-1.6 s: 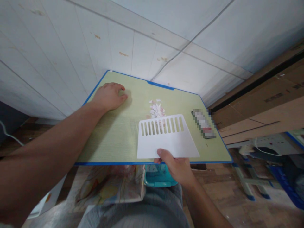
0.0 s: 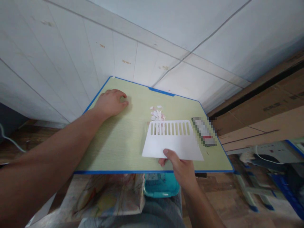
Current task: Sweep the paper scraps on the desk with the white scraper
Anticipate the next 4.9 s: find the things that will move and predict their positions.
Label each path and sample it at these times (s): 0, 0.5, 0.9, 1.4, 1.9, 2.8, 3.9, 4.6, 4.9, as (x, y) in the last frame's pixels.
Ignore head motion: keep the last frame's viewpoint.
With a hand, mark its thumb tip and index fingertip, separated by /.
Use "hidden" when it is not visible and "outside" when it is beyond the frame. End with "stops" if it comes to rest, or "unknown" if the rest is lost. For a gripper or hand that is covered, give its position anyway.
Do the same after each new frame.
white slotted scraper: (172, 139) (175, 118) (175, 121) (173, 119) (174, 119) (175, 123) (171, 127) (173, 131) (175, 136)
pink paper scrap: hidden hidden hidden hidden hidden hidden (144, 140) (144, 148) (144, 148)
right hand: (163, 148)/(163, 161) (163, 122)/(162, 128) (163, 124)/(159, 133) (162, 124)/(160, 132) (165, 127)/(161, 132) (164, 132)/(161, 139) (163, 137)/(160, 144) (165, 143)/(161, 152) (166, 147)/(161, 159)

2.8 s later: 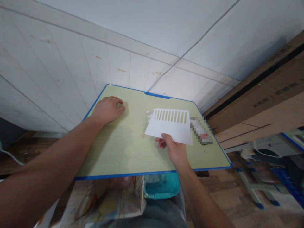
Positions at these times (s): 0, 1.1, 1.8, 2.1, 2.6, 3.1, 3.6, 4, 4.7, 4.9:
white slotted scraper: (170, 125) (166, 128) (169, 133) (171, 137) (169, 140) (166, 143) (167, 143) (164, 144) (162, 146) (166, 143)
pink paper scrap: hidden (142, 144) (142, 151) (142, 151) (141, 161) (138, 168) (136, 170) (135, 170) hidden hidden
right hand: (161, 134)/(158, 141) (160, 139)/(157, 146) (162, 145)/(159, 154) (163, 149)/(159, 160) (162, 154)/(160, 166) (161, 158)/(161, 169) (160, 158)/(160, 171) (158, 159)/(159, 171) (157, 161)/(156, 173) (160, 157)/(161, 170)

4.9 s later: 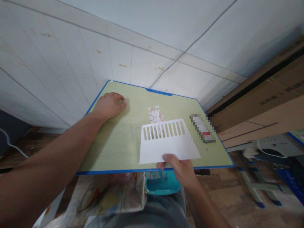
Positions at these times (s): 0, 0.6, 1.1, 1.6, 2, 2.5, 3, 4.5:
white slotted scraper: (168, 141) (186, 107) (170, 94) (173, 100) (191, 107) (191, 119) (214, 115) (188, 131)
right hand: (162, 154)/(162, 168) (177, 115)/(176, 119) (164, 102)/(164, 101) (169, 105)/(169, 104) (184, 114)/(184, 115) (184, 127)/(181, 132) (200, 118)/(199, 120) (179, 138)/(176, 147)

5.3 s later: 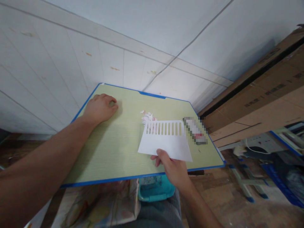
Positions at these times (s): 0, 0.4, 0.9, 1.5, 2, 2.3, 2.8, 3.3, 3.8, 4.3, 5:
white slotted scraper: (165, 139) (162, 141) (160, 141) (159, 144) (156, 146) (155, 147) (154, 148) (171, 138) (179, 108) (171, 104) (182, 126)
right hand: (157, 149)/(154, 161) (155, 151)/(152, 164) (152, 152)/(154, 170) (151, 157)/(150, 170) (148, 159)/(149, 176) (149, 161)/(147, 176) (148, 163)/(146, 176) (165, 148)/(165, 160) (170, 115)/(170, 117) (163, 109)/(164, 110) (174, 133)/(172, 135)

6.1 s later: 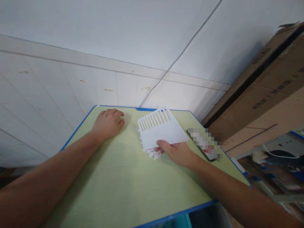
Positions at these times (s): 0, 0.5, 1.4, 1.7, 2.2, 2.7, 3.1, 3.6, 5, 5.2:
white slotted scraper: (160, 129) (165, 136) (170, 151) (177, 154) (174, 160) (174, 161) (171, 165) (178, 148) (155, 125) (151, 127)
white paper scrap: hidden (140, 157) (145, 184) (148, 184) (155, 199) (161, 209) (167, 216) hidden hidden hidden
white paper scrap: hidden hidden hidden hidden hidden hidden hidden hidden (134, 148) (128, 152)
left hand: (122, 119)/(122, 115) (121, 118)/(123, 114) (122, 120)/(121, 120) (121, 124)/(120, 119) (121, 123)/(118, 118) stops
right hand: (158, 143)/(158, 151) (158, 150)/(161, 164) (164, 165)/(165, 177) (170, 170)/(171, 182) (175, 176)/(177, 183) (180, 177)/(182, 182) (181, 178)/(182, 181) (173, 159)/(175, 170) (148, 138)/(150, 147) (145, 141)/(146, 150)

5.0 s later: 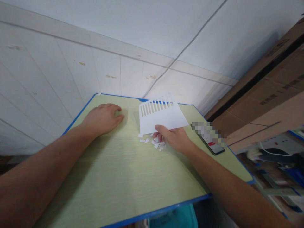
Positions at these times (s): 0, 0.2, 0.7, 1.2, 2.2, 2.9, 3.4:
white slotted scraper: (161, 115) (157, 117) (165, 115) (159, 118) (161, 116) (156, 124) (152, 136)
white paper scrap: (141, 136) (136, 139) (135, 142) (135, 142) (135, 142) (143, 160) (150, 178)
small white paper scrap: hidden hidden (140, 136) (140, 138) (140, 141) (141, 153) hidden
right hand: (153, 128)/(154, 138) (151, 130)/(151, 140) (157, 128)/(159, 135) (151, 132)/(155, 139) (152, 132)/(156, 139) (155, 138)/(159, 146) (159, 151)/(163, 156)

